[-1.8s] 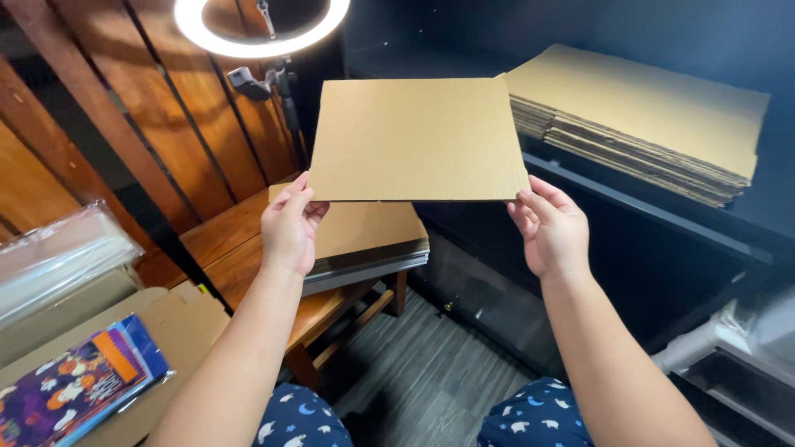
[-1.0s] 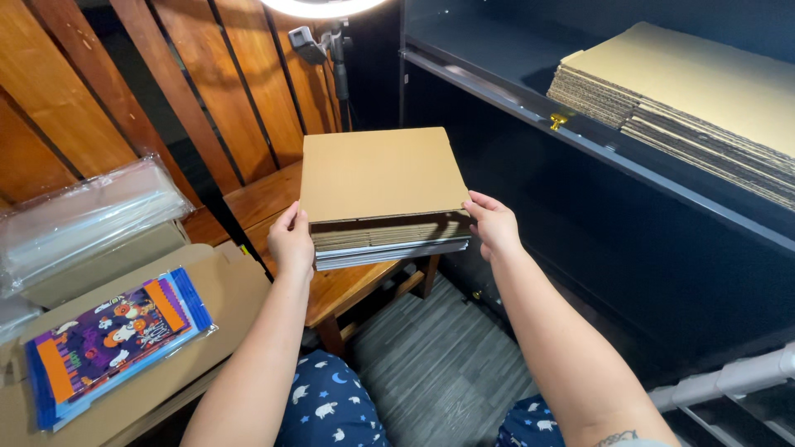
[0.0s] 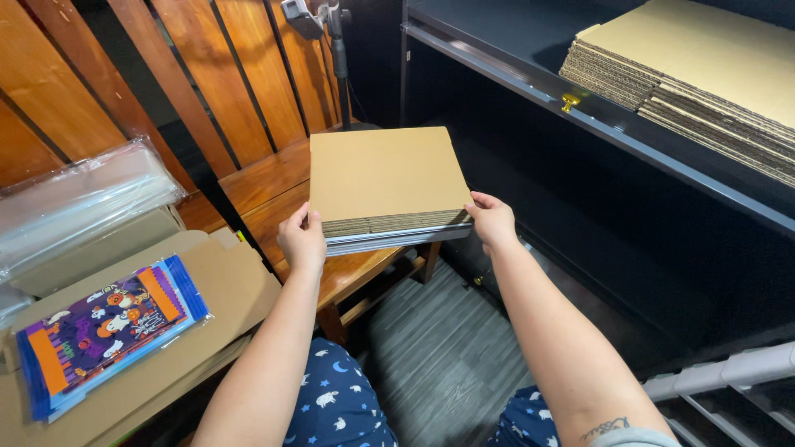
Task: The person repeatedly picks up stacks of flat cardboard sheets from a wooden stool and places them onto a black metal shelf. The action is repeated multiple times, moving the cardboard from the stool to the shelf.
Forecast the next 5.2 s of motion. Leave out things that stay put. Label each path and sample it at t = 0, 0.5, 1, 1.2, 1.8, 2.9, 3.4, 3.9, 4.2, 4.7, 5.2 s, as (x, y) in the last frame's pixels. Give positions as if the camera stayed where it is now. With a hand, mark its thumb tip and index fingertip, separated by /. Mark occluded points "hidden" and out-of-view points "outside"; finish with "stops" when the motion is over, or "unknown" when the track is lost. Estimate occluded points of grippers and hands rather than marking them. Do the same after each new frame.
left hand: (315, 214)/(306, 206) (346, 215)/(337, 196) (376, 244)/(371, 206) stops
right hand: (465, 204)/(472, 192) (447, 220)/(448, 193) (436, 251)/(434, 206) stops

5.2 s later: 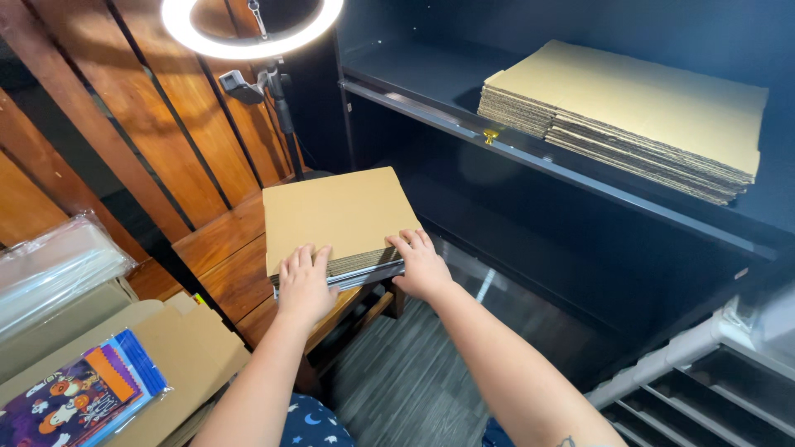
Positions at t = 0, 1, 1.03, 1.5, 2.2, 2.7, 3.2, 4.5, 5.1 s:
large folded cardboard sheet: (627, 102) (627, 102) (627, 102) (619, 97) (622, 95) (616, 107) (611, 117) (411, 134) (333, 171)
left hand: (337, 290)/(328, 250) (478, 137)/(467, 120) (486, 128)/(472, 110) (512, 107)/(487, 81) (514, 105)/(496, 78) (503, 112)/(484, 89) (477, 101)/(467, 105) (270, 183)/(268, 190) (209, 242)/(206, 253)
right hand: (391, 282)/(391, 241) (735, 162)/(771, 145) (737, 162)/(773, 145) (736, 171)/(774, 158) (740, 172)/(763, 166) (749, 178)/(769, 179) (761, 184)/(777, 192) (530, 175)/(543, 168) (445, 197)/(455, 187)

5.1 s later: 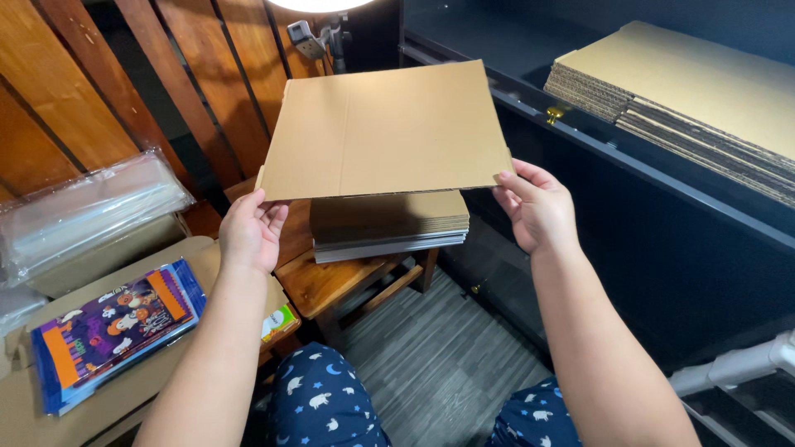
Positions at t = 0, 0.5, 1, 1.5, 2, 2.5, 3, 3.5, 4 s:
large folded cardboard sheet: (386, 130) (369, 152) (377, 174) (381, 182) (382, 182) (386, 188) stops
left hand: (262, 187)/(258, 197) (275, 219)/(276, 221) (288, 229)/(290, 230) (296, 229)/(297, 232) (294, 230)/(294, 235) (327, 242)/(332, 256) (408, 167)/(405, 173) (522, 97)/(522, 98) (576, 79)/(560, 55)
right hand: (496, 169)/(508, 161) (474, 196)/(480, 187) (477, 209)/(481, 200) (480, 217)/(485, 208) (479, 219)/(486, 209) (502, 215)/(504, 215) (694, 171)/(706, 160) outside outside

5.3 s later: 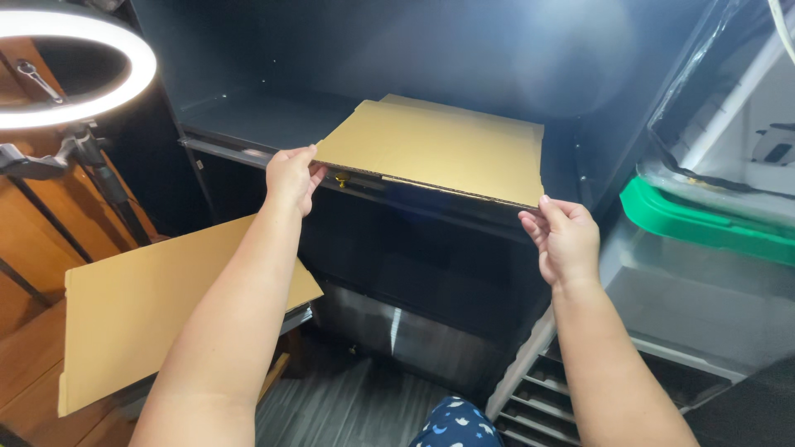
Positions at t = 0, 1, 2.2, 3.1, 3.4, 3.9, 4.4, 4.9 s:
large folded cardboard sheet: (437, 150) (378, 163) (169, 229) (142, 274) (165, 279) (182, 287) (183, 291) (181, 293)
left hand: (315, 142)/(309, 146) (237, 177)/(236, 173) outside outside (27, 386)/(14, 384) (59, 389)/(45, 386) (62, 395)/(50, 392) (60, 403)/(37, 396)
right hand: (544, 196)/(545, 202) (501, 203)/(502, 202) (311, 227)/(315, 220) (290, 271)/(292, 262) (298, 277)/(300, 268) (308, 285)/(309, 277) (308, 292)/(310, 283) (304, 293)/(308, 275)

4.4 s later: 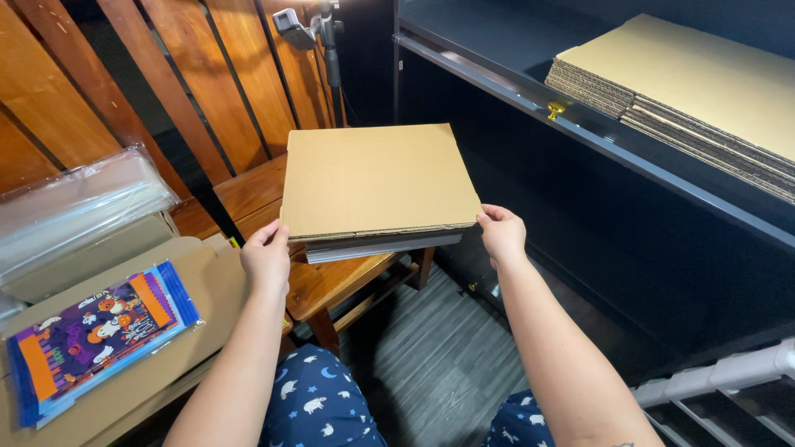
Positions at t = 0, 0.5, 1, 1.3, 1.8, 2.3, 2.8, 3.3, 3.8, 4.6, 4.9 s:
left hand: (287, 227)/(280, 221) (286, 231)/(273, 221) (308, 231)/(308, 208) (365, 243)/(357, 209) (369, 245)/(363, 201) (373, 246)/(362, 202) stops
right hand: (477, 216)/(480, 208) (473, 216)/(480, 200) (450, 224)/(459, 211) (456, 237)/(449, 210) (450, 232)/(442, 213) stops

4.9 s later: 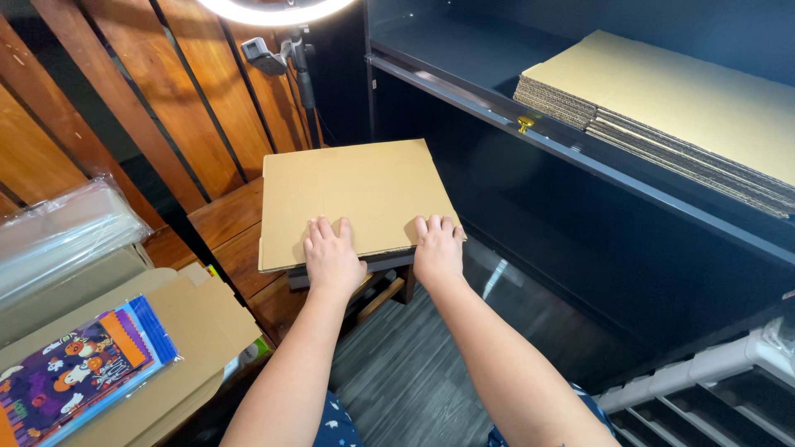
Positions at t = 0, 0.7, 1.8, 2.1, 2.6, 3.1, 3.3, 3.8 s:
left hand: (357, 266)/(342, 223) (357, 265)/(343, 223) (359, 273)/(344, 223) (364, 274)/(349, 226) (468, 183)/(458, 156) (554, 104)/(539, 81) (561, 95)/(536, 71) (556, 92)/(534, 70)
right hand: (428, 248)/(422, 226) (427, 249)/(422, 224) (432, 265)/(435, 234) (505, 251)/(507, 235) (778, 191)/outside (785, 189)/outside (785, 188)/outside outside

